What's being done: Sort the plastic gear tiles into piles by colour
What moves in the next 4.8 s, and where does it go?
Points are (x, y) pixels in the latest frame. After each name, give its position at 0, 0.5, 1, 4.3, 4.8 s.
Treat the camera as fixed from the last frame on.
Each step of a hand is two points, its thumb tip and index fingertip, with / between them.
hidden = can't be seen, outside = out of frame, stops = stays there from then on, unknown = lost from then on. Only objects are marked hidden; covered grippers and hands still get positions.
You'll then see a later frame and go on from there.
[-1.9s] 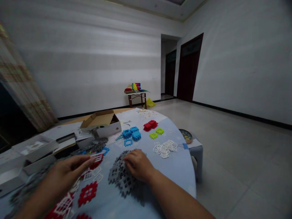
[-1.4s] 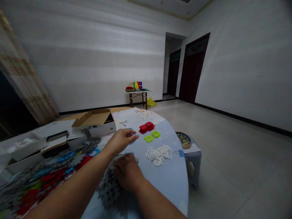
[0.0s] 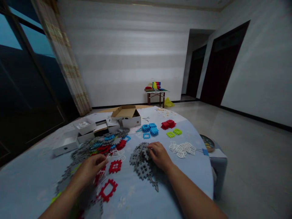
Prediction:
white window frame piece: (122, 156) (122, 156) (122, 156) (120, 158) (167, 142)
left hand: (110, 159)/(108, 162) (167, 132)/(163, 132) (102, 139)/(101, 139) unknown
right hand: (150, 150)/(146, 148) (147, 151)/(143, 148) (147, 153)/(143, 151) (121, 161)/(121, 156) (167, 139)/(165, 136)

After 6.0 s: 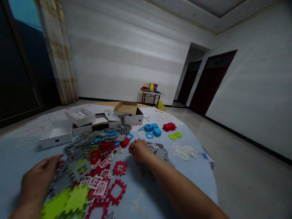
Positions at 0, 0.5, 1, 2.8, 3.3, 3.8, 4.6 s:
white window frame piece: (129, 152) (178, 143) hidden hidden hidden hidden hidden
right hand: (131, 151)/(130, 150) (180, 139)/(176, 137) (149, 144)/(145, 141) (184, 142)/(182, 138) (190, 139)/(187, 137) (175, 137)/(171, 136) outside/(89, 205)

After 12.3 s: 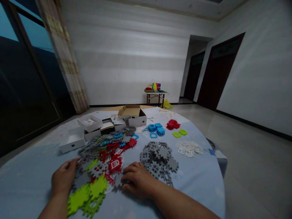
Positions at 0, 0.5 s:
solid grey gear tile: (118, 180) (147, 150)
right hand: (123, 189)/(121, 183) (149, 145)/(146, 144)

